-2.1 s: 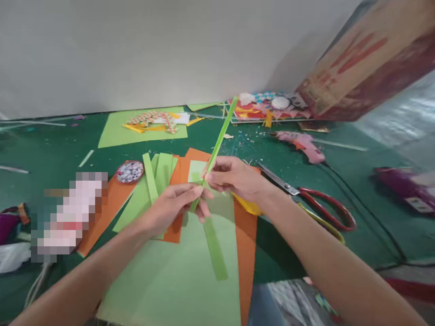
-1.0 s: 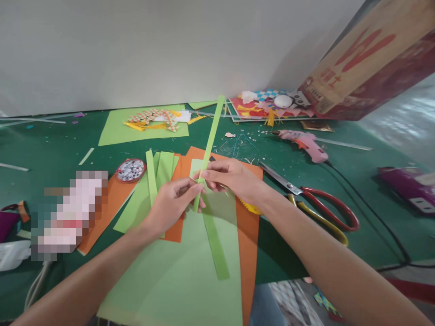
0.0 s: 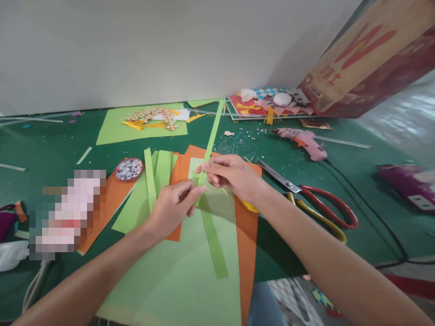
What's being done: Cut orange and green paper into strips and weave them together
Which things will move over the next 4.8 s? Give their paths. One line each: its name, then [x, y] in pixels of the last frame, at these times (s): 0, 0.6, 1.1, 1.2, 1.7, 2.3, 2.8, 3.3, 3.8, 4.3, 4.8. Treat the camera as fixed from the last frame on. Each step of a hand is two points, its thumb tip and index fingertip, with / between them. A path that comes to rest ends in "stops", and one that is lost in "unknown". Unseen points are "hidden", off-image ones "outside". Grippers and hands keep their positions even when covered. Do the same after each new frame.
narrow folded green paper strip: [209, 152] [211, 151] [209, 150] [198, 161] [199, 189] [187, 235] [203, 229] [194, 231] [189, 235] [180, 240] [180, 239]
left hand: [203, 187]/[188, 205] [202, 187]/[192, 205] [196, 178]/[196, 198] [188, 170]/[194, 188] [183, 164]/[173, 171] [200, 180]/[184, 183] [203, 181]/[199, 192] [204, 189]/[200, 199] [203, 189]/[199, 202] [203, 184]/[203, 195] [203, 186]/[205, 196]
right hand: [201, 164]/[197, 174] [203, 160]/[217, 177] [201, 163]/[206, 174] [196, 176]/[206, 186] [200, 203]/[215, 211] [197, 176]/[202, 179] [195, 179]/[209, 179] [196, 178]/[208, 178] [200, 170]/[211, 175] [198, 171]/[209, 177] [194, 176]/[206, 183]

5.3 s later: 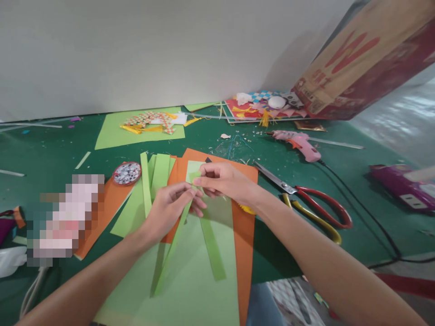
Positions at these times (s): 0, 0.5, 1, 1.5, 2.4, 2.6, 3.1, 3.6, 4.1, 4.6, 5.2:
narrow folded green paper strip: [177, 234] [179, 221] [186, 206] [192, 192] [201, 178] [207, 171] [215, 165] [222, 156] [232, 150] [251, 137] [223, 153]
right hand: [191, 182]/[204, 188] [193, 179]/[207, 186] [193, 182]/[207, 188] [196, 182]/[209, 189] [196, 182]/[210, 190] [199, 175]/[213, 183] [199, 179]/[214, 187] [201, 174]/[217, 183] [200, 179]/[212, 185] [209, 163]/[218, 169] [196, 188]/[209, 193]

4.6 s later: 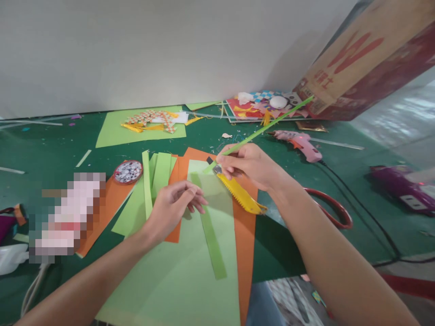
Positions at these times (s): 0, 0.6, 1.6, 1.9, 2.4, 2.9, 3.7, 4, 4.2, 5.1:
narrow folded green paper strip: [254, 136] [225, 151] [210, 168] [210, 170] [200, 185] [197, 193] [187, 220] [184, 237] [181, 234] [209, 199]
left hand: [197, 185]/[202, 196] [198, 187]/[198, 199] [200, 193]/[198, 204] [201, 196]/[197, 206] [204, 192]/[200, 206] [202, 192]/[199, 205] [201, 195]/[198, 212] [202, 194]/[199, 210] [202, 195]/[199, 211] [197, 179]/[188, 193]
right hand: [211, 162]/[220, 168] [198, 186]/[211, 192] [202, 190]/[206, 192] [208, 186]/[210, 187] [206, 191]/[212, 188] [206, 188]/[215, 185] [213, 180]/[211, 181] [208, 187]/[210, 187] [209, 186]/[208, 185] [198, 182]/[201, 186]

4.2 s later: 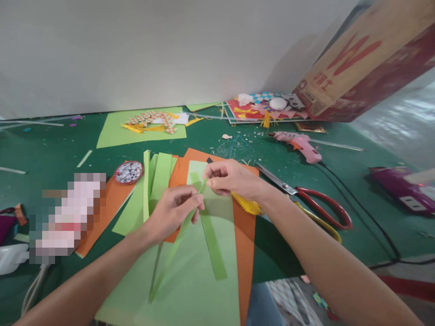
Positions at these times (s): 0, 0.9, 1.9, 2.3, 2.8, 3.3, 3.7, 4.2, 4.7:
narrow folded green paper strip: [181, 235] [209, 199] [203, 193] [190, 183] [176, 177] [160, 171] [148, 169] [174, 175] [183, 184]
left hand: [203, 196]/[199, 212] [197, 180]/[188, 194] [199, 182]/[186, 195] [181, 173]/[172, 191] [180, 172]/[170, 190] [180, 172]/[172, 188] [180, 170]/[177, 188] [189, 176]/[189, 191] [198, 188]/[194, 187]
right hand: [209, 187]/[209, 185] [198, 183]/[202, 187] [203, 188]/[206, 191] [202, 187]/[206, 190] [203, 186]/[207, 188] [204, 186]/[208, 186] [205, 185]/[210, 185] [195, 183]/[192, 173] [197, 184]/[197, 184]

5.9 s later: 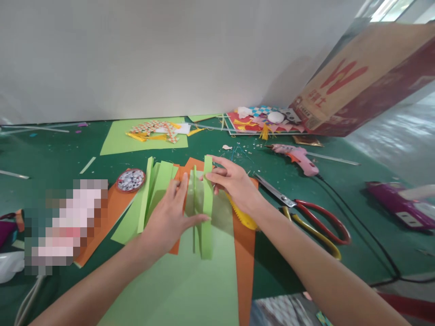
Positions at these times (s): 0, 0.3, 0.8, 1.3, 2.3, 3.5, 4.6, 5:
wide green paper strip: [207, 205] [200, 206] [188, 195] [193, 194] [191, 196] [186, 206] [176, 228] [174, 231]
left hand: [208, 212]/[192, 179] [203, 196]/[202, 208] [192, 186]/[194, 201] [196, 186]/[197, 202] [194, 190]/[195, 207] [197, 196]/[198, 212] stops
right hand: [205, 174]/[205, 157] [202, 174]/[203, 164] [197, 187]/[194, 189] [190, 190]/[194, 191] [192, 188]/[198, 188] [189, 188]/[202, 198] [187, 189]/[201, 198] [191, 186]/[207, 196]

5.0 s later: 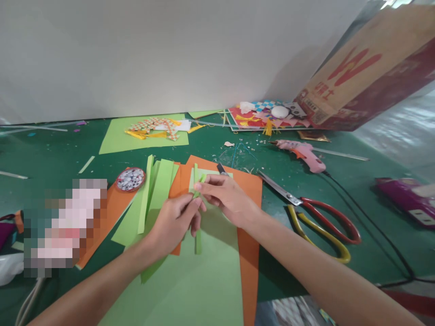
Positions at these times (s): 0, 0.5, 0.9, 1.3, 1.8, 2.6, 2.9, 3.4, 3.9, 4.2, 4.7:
narrow folded green paper strip: [198, 211] [198, 211] [198, 211] [196, 209] [179, 192] stops
wide green paper strip: [174, 235] [170, 242] [170, 243] [169, 248] [172, 255] [176, 255] [176, 252] [180, 255] [184, 256] stops
left hand: [201, 198]/[202, 214] [200, 197]/[201, 211] [199, 197]/[200, 212] [198, 198]/[202, 212] [198, 200]/[202, 217] [192, 193]/[203, 211] [195, 194]/[200, 211] [194, 195]/[199, 212] [198, 197]/[201, 212] stops
right hand: [192, 186]/[208, 196] [192, 187]/[205, 195] [191, 188]/[203, 198] [191, 189]/[202, 198] [192, 192]/[205, 198] [193, 197]/[204, 197] [194, 194]/[196, 195] [193, 194]/[204, 199] [195, 195]/[205, 197] [195, 197]/[208, 198] [194, 200]/[212, 199]

